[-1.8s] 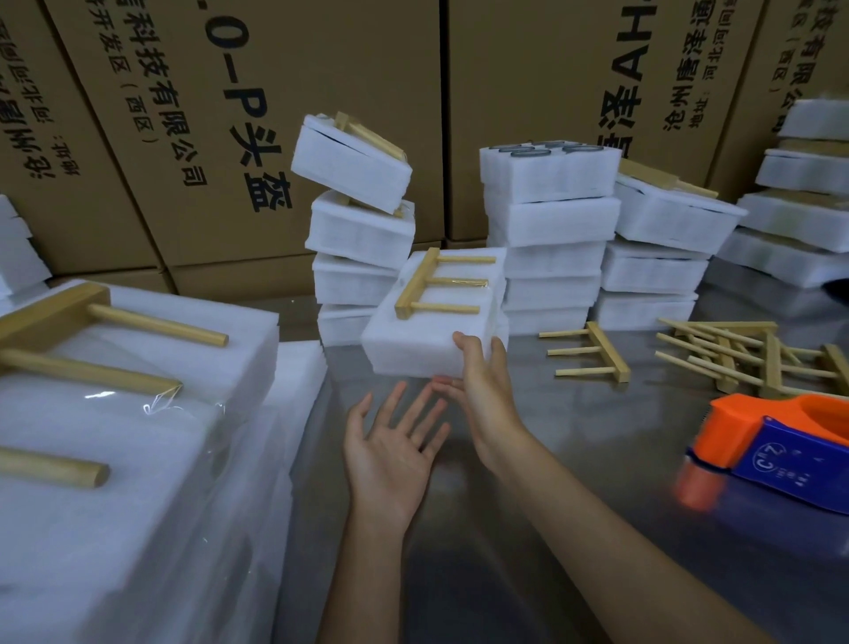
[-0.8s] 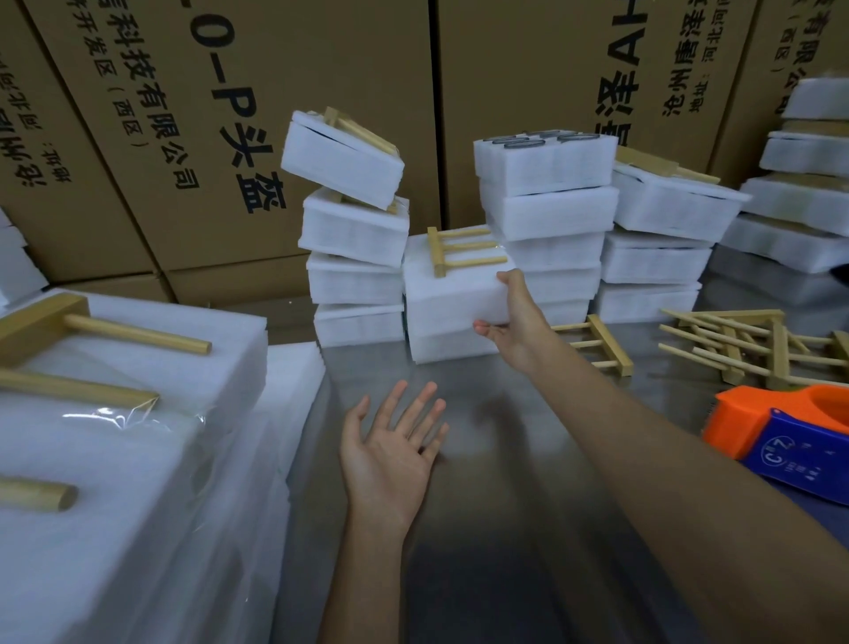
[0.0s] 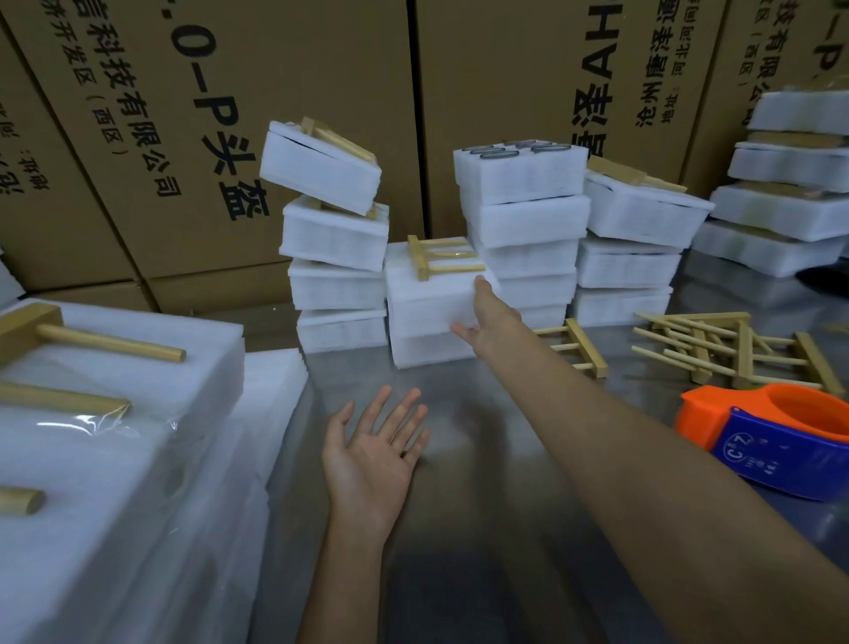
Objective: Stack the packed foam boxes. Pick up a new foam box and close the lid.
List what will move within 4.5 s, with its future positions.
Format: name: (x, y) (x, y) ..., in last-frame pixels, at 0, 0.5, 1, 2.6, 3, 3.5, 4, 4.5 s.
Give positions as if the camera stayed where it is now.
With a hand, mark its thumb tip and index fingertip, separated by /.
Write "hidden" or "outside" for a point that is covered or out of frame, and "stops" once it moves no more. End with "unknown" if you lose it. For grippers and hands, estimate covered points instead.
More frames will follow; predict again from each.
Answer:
foam box holding six cups: (521, 173) (521, 173) (508, 175) hidden hidden hidden (538, 562) (538, 566)
white foam lid sheet: (271, 396) (271, 396) (271, 396) (271, 396) (269, 365) (266, 321) (532, 466) (538, 464)
left hand: (363, 399)/(396, 389) (396, 403)/(404, 393) (425, 399)/(435, 405) unknown
right hand: (473, 276)/(483, 303) (532, 225)/(543, 189) (536, 192)/(517, 149) (257, 393)/(288, 406) unknown

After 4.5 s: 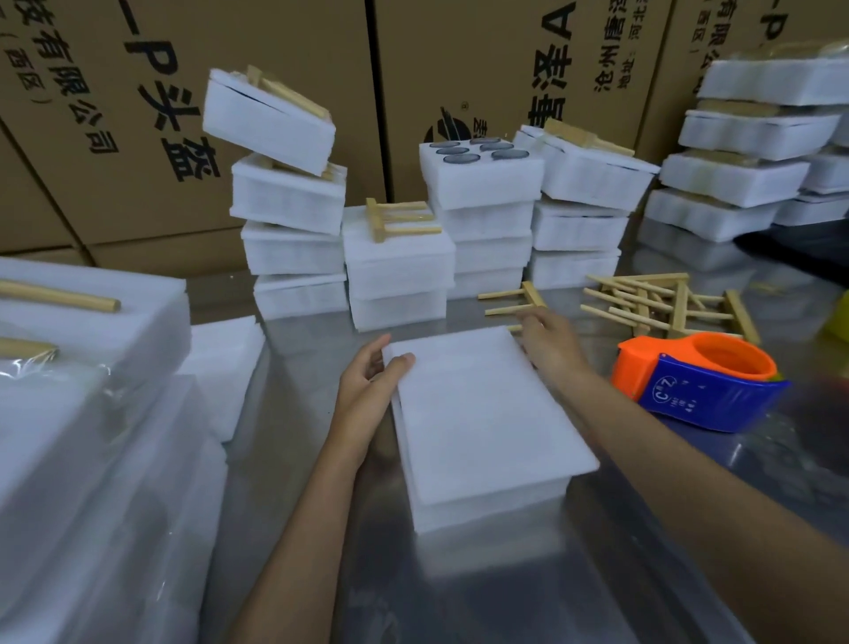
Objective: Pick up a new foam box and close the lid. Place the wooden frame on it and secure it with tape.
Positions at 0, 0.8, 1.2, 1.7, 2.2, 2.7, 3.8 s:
foam box holding six cups: (486, 502) (488, 501) (488, 505) (488, 509) (474, 517) (496, 512) (509, 507)
white foam lid sheet: (487, 412) (486, 409) (487, 417) (482, 414) (467, 417) (492, 416) (527, 435)
wooden frame with three pegs: (523, 303) (507, 282) (465, 376) stops
orange and blue tape dispenser: (698, 378) (698, 378) (698, 378) (698, 378) (698, 378) (707, 382) (645, 367)
left hand: (410, 356)/(394, 334) (409, 357)/(396, 337) (410, 351)/(393, 332) (413, 359)/(417, 338) (398, 369)/(408, 346) (420, 369)/(432, 343) (583, 344)/(592, 320)
right hand: (527, 322)/(506, 317) (566, 210)/(543, 209) (487, 332)/(475, 321) (492, 330)/(469, 338) (485, 333)/(469, 337) (674, 320)/(670, 324) (649, 302)/(641, 328)

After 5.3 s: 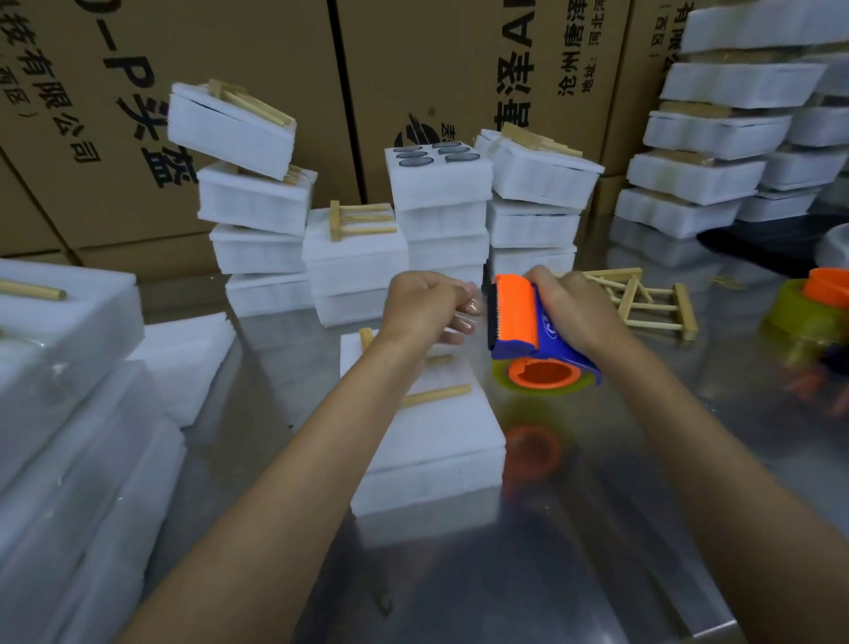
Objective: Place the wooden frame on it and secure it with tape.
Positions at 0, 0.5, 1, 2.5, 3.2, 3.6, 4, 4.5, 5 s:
orange and blue tape dispenser: (537, 332) (538, 348) (545, 354) (569, 361) (568, 361) (570, 363) (626, 355) (620, 361) (590, 374)
strip of clear tape: (480, 312) (394, 314) (384, 327) (419, 364) (446, 362) (480, 364) (499, 363) (511, 367) (511, 378)
left hand: (465, 290)/(473, 296) (313, 292)/(317, 295) (291, 303)/(296, 306) (355, 416)/(352, 381) (361, 316)/(368, 292) (448, 343)/(437, 313) (449, 346)/(441, 313) (471, 343)/(472, 320) (534, 348)/(519, 361)
right hand: (533, 268)/(528, 290) (511, 278)/(521, 311) (512, 289)/(527, 322) (523, 300)/(546, 331) (521, 299)/(547, 331) (524, 301)/(550, 333) (578, 292)/(599, 317) (577, 302)/(602, 320) (558, 308)/(588, 321)

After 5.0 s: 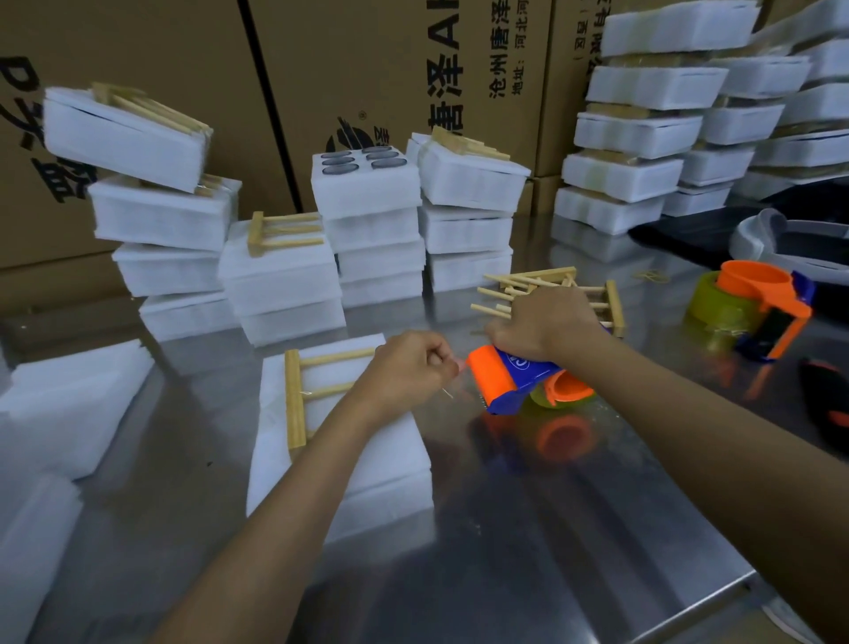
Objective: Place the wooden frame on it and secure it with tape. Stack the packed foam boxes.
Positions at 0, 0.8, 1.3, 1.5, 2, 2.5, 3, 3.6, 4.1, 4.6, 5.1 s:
foam box holding six cups: (374, 502) (374, 502) (374, 502) (374, 502) (374, 502) (350, 496) (292, 487) (256, 226) (253, 213) (236, 224) (238, 227)
white foam lid sheet: (334, 425) (334, 425) (334, 425) (334, 425) (334, 425) (309, 417) (223, 397) (183, 155) (208, 138) (203, 168) (207, 169)
wooden frame with three pegs: (318, 393) (318, 393) (318, 393) (318, 393) (318, 393) (286, 386) (189, 371) (168, 121) (194, 115) (189, 151) (190, 153)
orange and blue tape dispenser: (527, 378) (555, 368) (583, 369) stops
strip of clear tape: (444, 390) (450, 364) (442, 382) (433, 390) (372, 386) (343, 380) (284, 362) (258, 128) (251, 118) (233, 154) (226, 154)
left hand: (463, 360)/(448, 374) (456, 349)/(464, 360) (451, 351)/(468, 361) (417, 348)/(461, 311) (273, 341)/(263, 318) (259, 379)/(292, 392) (198, 367)/(250, 358) (181, 384)/(225, 376) (189, 388)/(233, 375) stops
right hand: (489, 315)/(520, 326) (554, 336)/(585, 377) (479, 368)/(487, 326) (478, 377)/(470, 350) (449, 407)/(432, 413) (403, 387)/(400, 408) (338, 353)/(302, 376) (316, 208)/(309, 212) (303, 182)/(301, 186) (257, 173)/(298, 193) (268, 187)/(317, 193)

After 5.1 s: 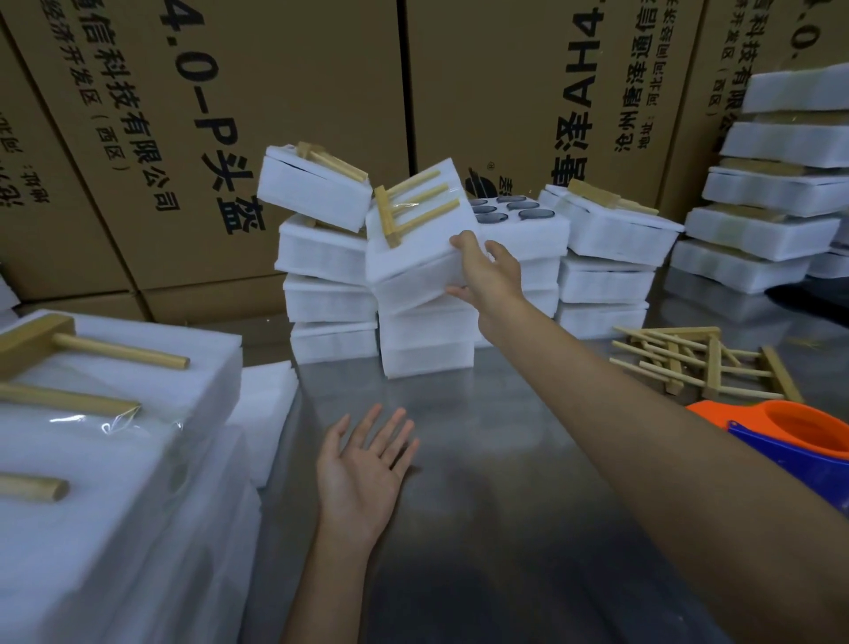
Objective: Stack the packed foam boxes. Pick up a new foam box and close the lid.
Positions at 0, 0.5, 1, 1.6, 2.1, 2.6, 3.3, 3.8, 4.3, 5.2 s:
foam box holding six cups: (519, 227) (519, 227) (519, 227) (517, 186) (568, 135) (573, 299) (475, 510) (478, 505) (481, 501) (499, 566)
white foam lid sheet: (421, 220) (415, 219) (436, 236) stops
white foam lid sheet: (264, 412) (264, 412) (264, 412) (264, 412) (264, 412) (264, 412) (264, 412) (267, 387) (272, 355) (484, 464)
wooden frame with three pegs: (409, 206) (406, 206) (431, 220) stops
left hand: (359, 415)/(388, 406) (360, 416)/(389, 406) (371, 419)/(394, 411) (380, 423)/(404, 415) (381, 422)/(404, 413) (381, 428)/(405, 421) (434, 452)/(433, 436) unknown
right hand: (453, 235)/(481, 241) (442, 207)/(475, 222) (525, 249)/(531, 210) (536, 214)/(509, 191) (590, 171)/(563, 132) (599, 432)/(576, 377) (452, 517)/(433, 493) unknown

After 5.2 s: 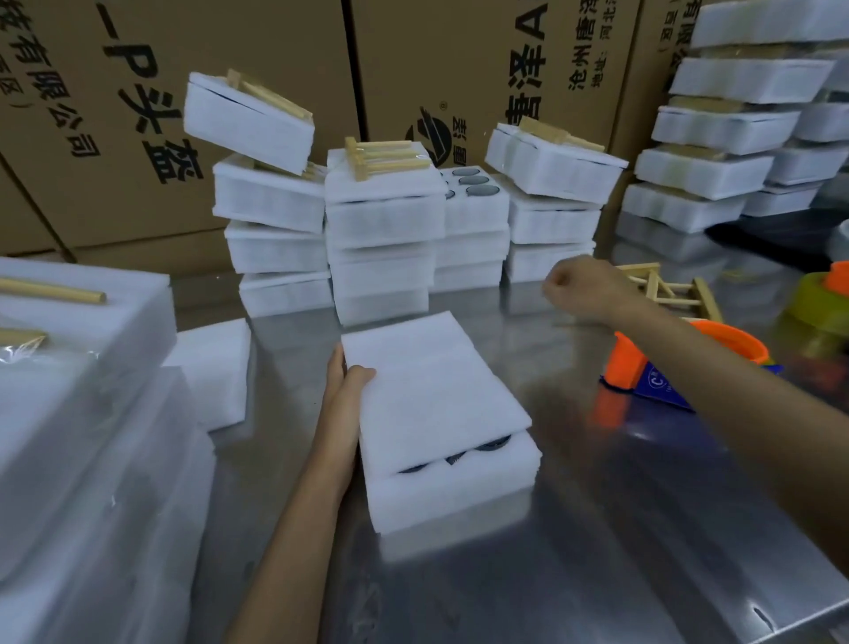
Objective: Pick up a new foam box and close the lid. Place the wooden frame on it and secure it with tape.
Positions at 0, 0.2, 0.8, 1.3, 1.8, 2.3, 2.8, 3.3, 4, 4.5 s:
foam box holding six cups: (448, 482) (449, 483) (443, 480) (449, 483) (453, 488) (505, 534) (510, 540) stops
white foam lid sheet: (431, 392) (435, 391) (432, 390) (439, 404) (441, 399) (487, 434) (505, 459) stops
wooden frame with three pegs: (651, 284) (621, 283) (535, 253) (415, 363) (479, 408) stops
orange and blue tape dispenser: (677, 365) (677, 365) (677, 365) (677, 365) (677, 365) (677, 365) (648, 339) (583, 316) (550, 327) (566, 321)
left hand: (376, 373)/(372, 337) (375, 369)/(373, 335) (372, 370)/(375, 339) (374, 379)/(386, 340) (373, 371)/(375, 335) (409, 400)/(416, 357) (397, 340)/(404, 313) (495, 325)/(520, 310) (486, 310)/(522, 304) (487, 308)/(516, 296)
right hand: (550, 286)/(556, 302) (592, 303)/(604, 308) (567, 189)/(556, 195) (434, 310)/(412, 306) (467, 331)/(441, 337) (578, 337)/(562, 347) (711, 274)/(704, 336) (643, 234)/(647, 306) (604, 237)/(609, 309) (619, 246)/(612, 316)

